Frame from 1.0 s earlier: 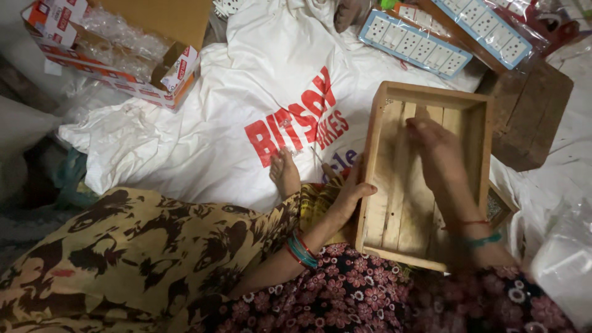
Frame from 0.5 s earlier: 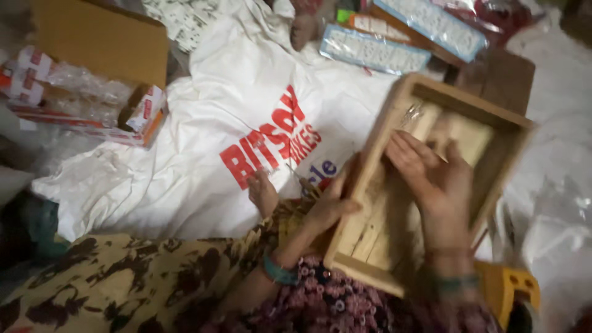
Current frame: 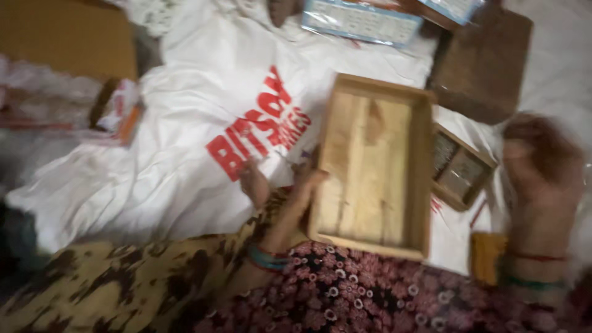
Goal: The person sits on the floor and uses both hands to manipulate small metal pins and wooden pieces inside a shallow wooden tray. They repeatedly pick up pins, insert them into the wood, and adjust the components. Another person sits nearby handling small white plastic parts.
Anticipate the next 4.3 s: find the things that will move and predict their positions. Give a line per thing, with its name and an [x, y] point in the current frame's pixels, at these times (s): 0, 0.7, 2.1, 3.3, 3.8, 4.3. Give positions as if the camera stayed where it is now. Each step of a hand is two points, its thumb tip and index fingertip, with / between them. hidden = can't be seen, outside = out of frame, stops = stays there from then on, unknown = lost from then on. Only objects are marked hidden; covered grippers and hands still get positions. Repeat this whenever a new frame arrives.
shallow wooden tray: [374, 166] [297, 122] [379, 134] [368, 122] [280, 107] [232, 94]
left hand: [322, 177]/[316, 151] [252, 148]/[253, 134] [325, 165]/[305, 117] [326, 157]/[300, 105] [224, 143]/[200, 75] [156, 143]/[122, 70]
right hand: [516, 136]/[509, 129] [482, 171]/[476, 164] [364, 104]/[363, 99] [384, 98]/[380, 93] unknown

